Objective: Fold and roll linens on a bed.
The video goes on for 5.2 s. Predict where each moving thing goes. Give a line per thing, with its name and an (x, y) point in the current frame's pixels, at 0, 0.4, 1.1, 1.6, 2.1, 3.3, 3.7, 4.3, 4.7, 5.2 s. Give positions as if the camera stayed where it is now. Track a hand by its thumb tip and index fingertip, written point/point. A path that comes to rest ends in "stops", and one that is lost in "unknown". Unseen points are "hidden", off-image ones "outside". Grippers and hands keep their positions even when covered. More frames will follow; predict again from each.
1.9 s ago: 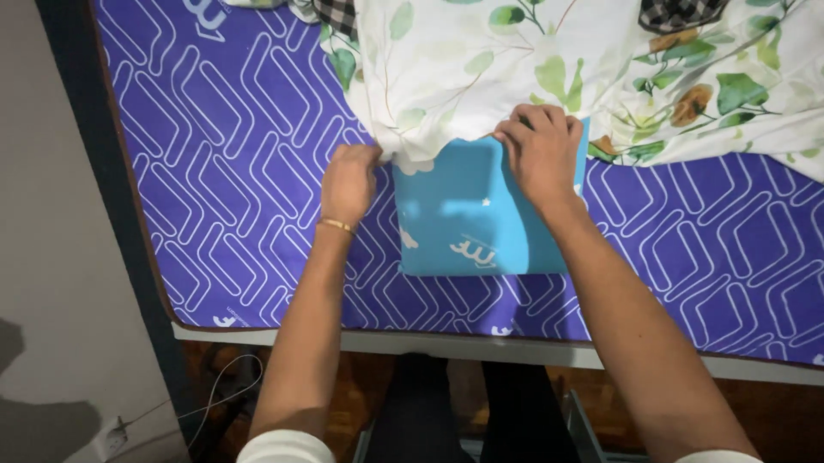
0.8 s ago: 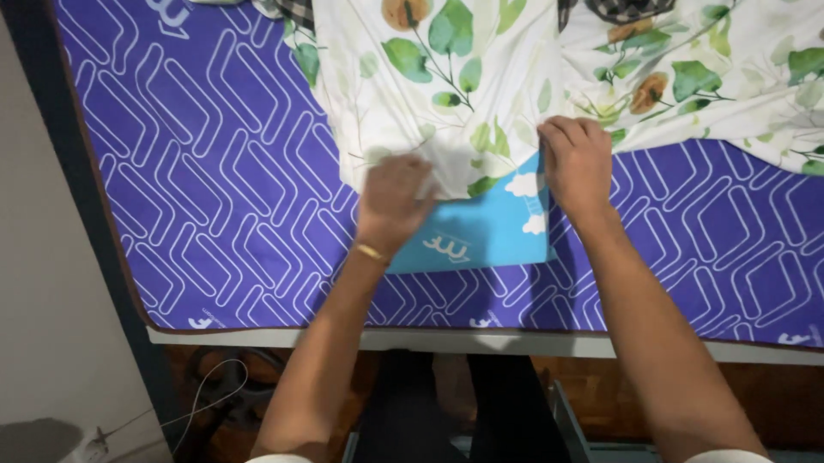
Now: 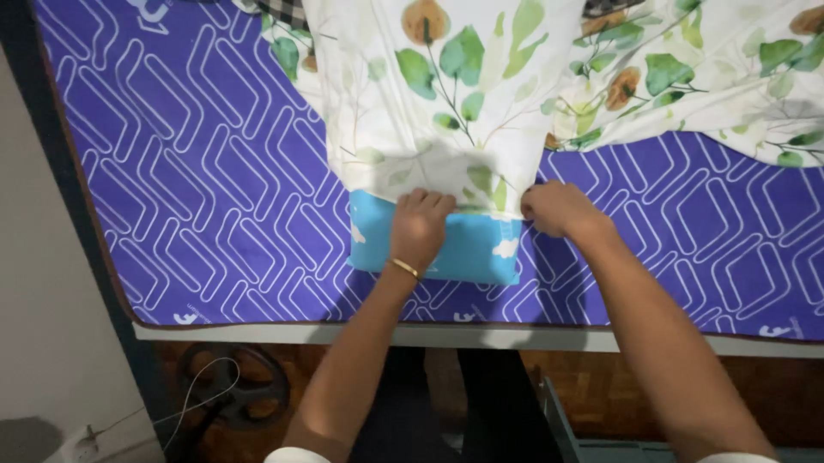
white leaf-print pillowcase: (438, 96) (444, 112) (477, 106) (480, 102) (483, 77) (539, 94) (527, 91) (585, 114) (546, 61) outside
blue cloud-print pillow: (463, 244) (459, 261) (455, 251) (454, 258) (457, 283) (575, 261) (562, 249) (613, 303) (477, 248) (478, 185)
left hand: (453, 207)/(454, 208) (447, 237)/(440, 232) (370, 191)/(371, 186) (371, 194)/(372, 187) (484, 169)/(486, 162) (526, 243)/(534, 244) (510, 227)/(514, 212) (569, 279)/(573, 277) (582, 284)/(586, 272) (408, 138)/(411, 108)
right hand: (538, 219)/(533, 216) (531, 171)/(534, 168) (536, 162)/(560, 150) (527, 155)/(577, 118) (521, 144)/(536, 92) (562, 177)/(576, 162) (586, 173)/(612, 172) (575, 214)/(660, 160) (587, 176)/(619, 147) (558, 182)/(569, 142)

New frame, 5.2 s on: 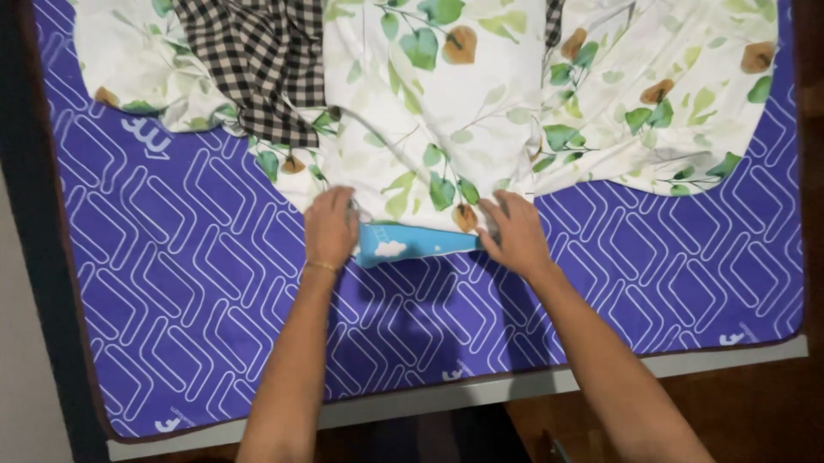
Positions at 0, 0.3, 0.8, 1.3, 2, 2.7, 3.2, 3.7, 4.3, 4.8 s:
white leaf-print pillowcase: (435, 103) (432, 108) (420, 141) (428, 160) (440, 152) (371, 133) (385, 116) (408, 136) (433, 133) (394, 138)
blue cloud-print pillow: (415, 242) (414, 246) (437, 280) (411, 310) (394, 299) (424, 243) (433, 223) hidden hidden hidden
left hand: (355, 213)/(353, 190) (353, 203)/(357, 196) (371, 284)/(379, 280) (375, 299)/(386, 292) (382, 251)/(379, 267) (406, 197)/(392, 189) (402, 202)/(407, 189) (407, 224)/(424, 212) (430, 271)/(436, 254) (418, 294)/(427, 283)
right hand: (482, 233)/(481, 200) (485, 236)/(479, 223) (494, 245)/(493, 246) (516, 285)/(513, 282) (475, 253)/(522, 199) (457, 219)/(456, 175) (469, 200)/(448, 188) (486, 272)/(483, 272) (474, 202)/(495, 183) (450, 223)/(442, 211)

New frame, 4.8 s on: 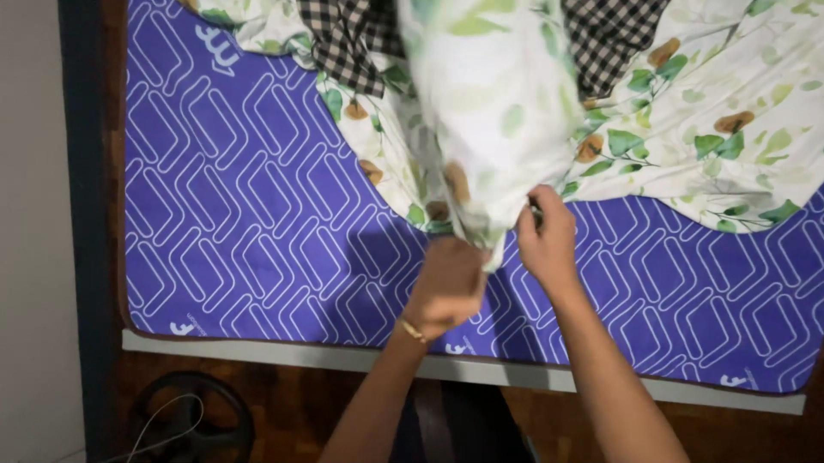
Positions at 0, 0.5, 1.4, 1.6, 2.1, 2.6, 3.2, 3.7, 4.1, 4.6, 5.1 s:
white leaf-print pillowcase: (496, 109) (429, 111) (385, 138) (387, 140) (374, 154) (387, 154) (434, 141) (429, 143) (409, 149) (443, 143) (419, 149)
left hand: (475, 272)/(486, 264) (467, 295)/(474, 283) (358, 218)/(334, 214) (333, 216)/(331, 215) (323, 237)/(328, 237) (345, 241)/(343, 242) (372, 221)/(374, 221) (361, 245)/(361, 230) (391, 270)/(394, 252) (396, 230)/(397, 227) (395, 251)/(395, 249)
right hand: (525, 210)/(520, 196) (484, 236)/(483, 233) (487, 176)/(500, 164) (494, 179)/(497, 182) (481, 272)/(483, 276) (472, 183)/(490, 172) (492, 222)/(517, 204) (512, 210)/(519, 220) (516, 216)/(525, 216) (542, 213)/(553, 202) (516, 241)/(526, 250)

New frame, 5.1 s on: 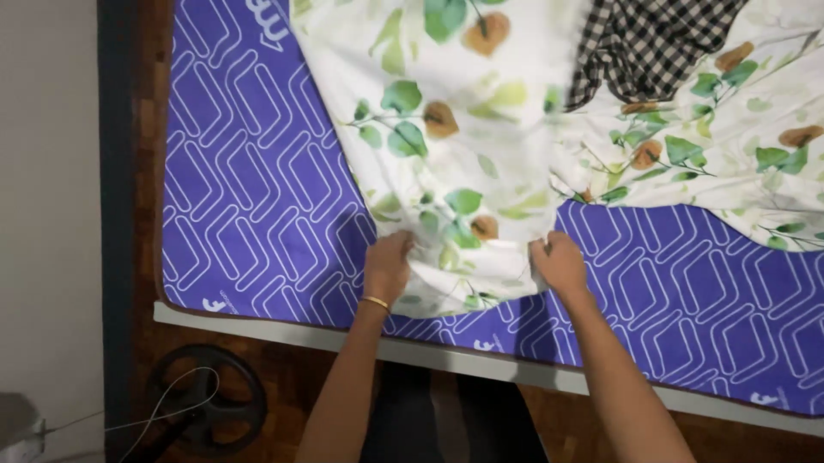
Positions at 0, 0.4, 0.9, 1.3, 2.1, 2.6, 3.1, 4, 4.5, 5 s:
white leaf-print pillowcase: (444, 141) (450, 140) (454, 108) (455, 97) (458, 118) (455, 108) (460, 122) (460, 143) (465, 137) (471, 121)
left hand: (412, 244)/(412, 242) (423, 253)/(420, 254) (362, 121)/(356, 126) (357, 101)/(358, 110) (380, 116)/(378, 120) (377, 115)/(375, 109) (394, 137)/(393, 139) (359, 94)/(362, 96) (365, 57)/(367, 57) (376, 79)/(377, 86)
right hand: (537, 243)/(546, 252) (515, 184)/(519, 175) (452, 137)/(451, 120) (461, 51)/(529, 5) (495, 77)/(539, 84) (464, 56)/(466, 49) (472, 72)/(473, 66) (457, 37)/(462, 27) (463, 21)/(487, 27) (455, 34)/outside

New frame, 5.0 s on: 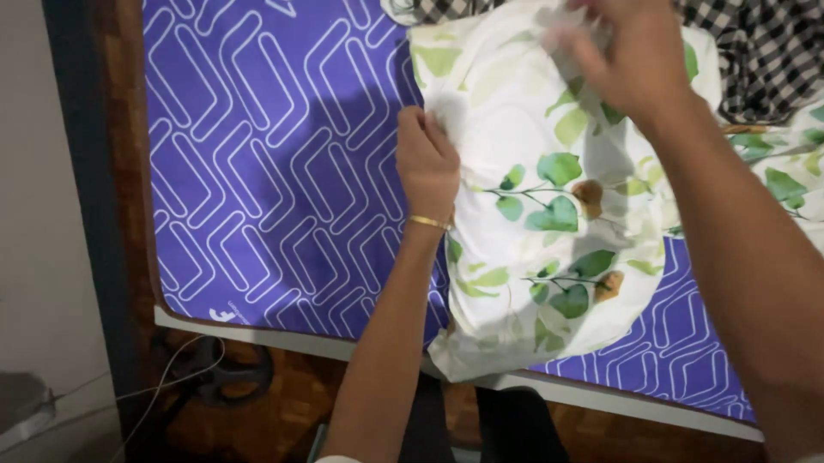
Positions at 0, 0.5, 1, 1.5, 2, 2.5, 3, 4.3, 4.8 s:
white leaf-print pillowcase: (554, 186) (572, 204) (568, 190) (561, 210) (547, 208) (550, 163) (573, 156) (603, 205) (647, 206)
left hand: (436, 118)/(435, 124) (464, 110)/(464, 105) (468, 158)/(458, 149) (437, 224)/(437, 219) (464, 218)/(453, 227) (458, 159)/(451, 156) (447, 201)/(440, 198) (584, 288)/(577, 266) (596, 333)/(572, 329)
right hand: (549, 66)/(571, 15) (524, 150)/(533, 144) (665, 108)/(674, 91) (657, 175)/(660, 168) (609, 179)/(645, 152) (559, 143)/(576, 115) (520, 200)/(520, 191) (654, 201)/(666, 163) (689, 232)/(706, 232)

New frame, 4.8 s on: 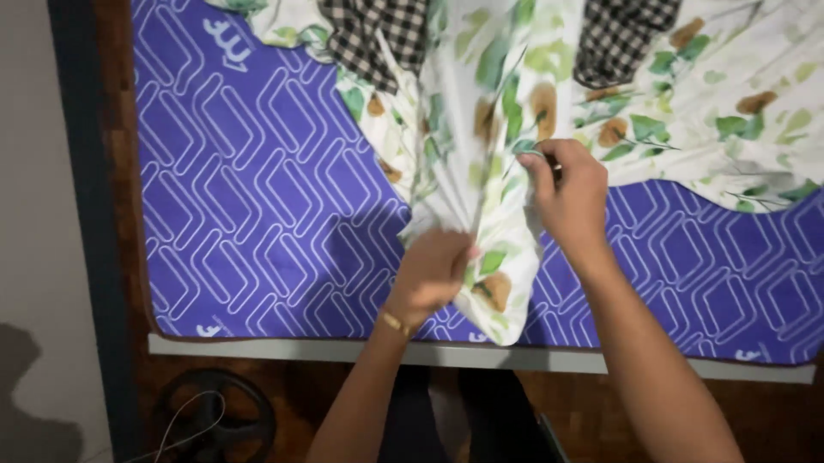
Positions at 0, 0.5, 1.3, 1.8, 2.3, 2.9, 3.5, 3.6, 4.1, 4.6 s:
white leaf-print pillowcase: (487, 148) (486, 157) (508, 124) (473, 120) (483, 131) (484, 123) (476, 107) (482, 119) (491, 123) (548, 191)
left hand: (477, 247)/(467, 254) (467, 273)/(461, 273) (413, 212)/(414, 206) (413, 200)/(407, 184) (419, 214)/(427, 210) (426, 270)/(431, 267) (408, 231)/(400, 244) (405, 233)/(398, 247) (411, 233)/(410, 238) (467, 252)/(460, 250)
right hand: (520, 161)/(534, 159) (513, 206)/(520, 199) (448, 197)/(468, 206) (473, 217)/(474, 203) (483, 217)/(485, 217) (533, 220)/(534, 218) (561, 241)/(562, 241) (554, 248)/(554, 244) (557, 243)/(565, 232) (536, 293)/(538, 259)

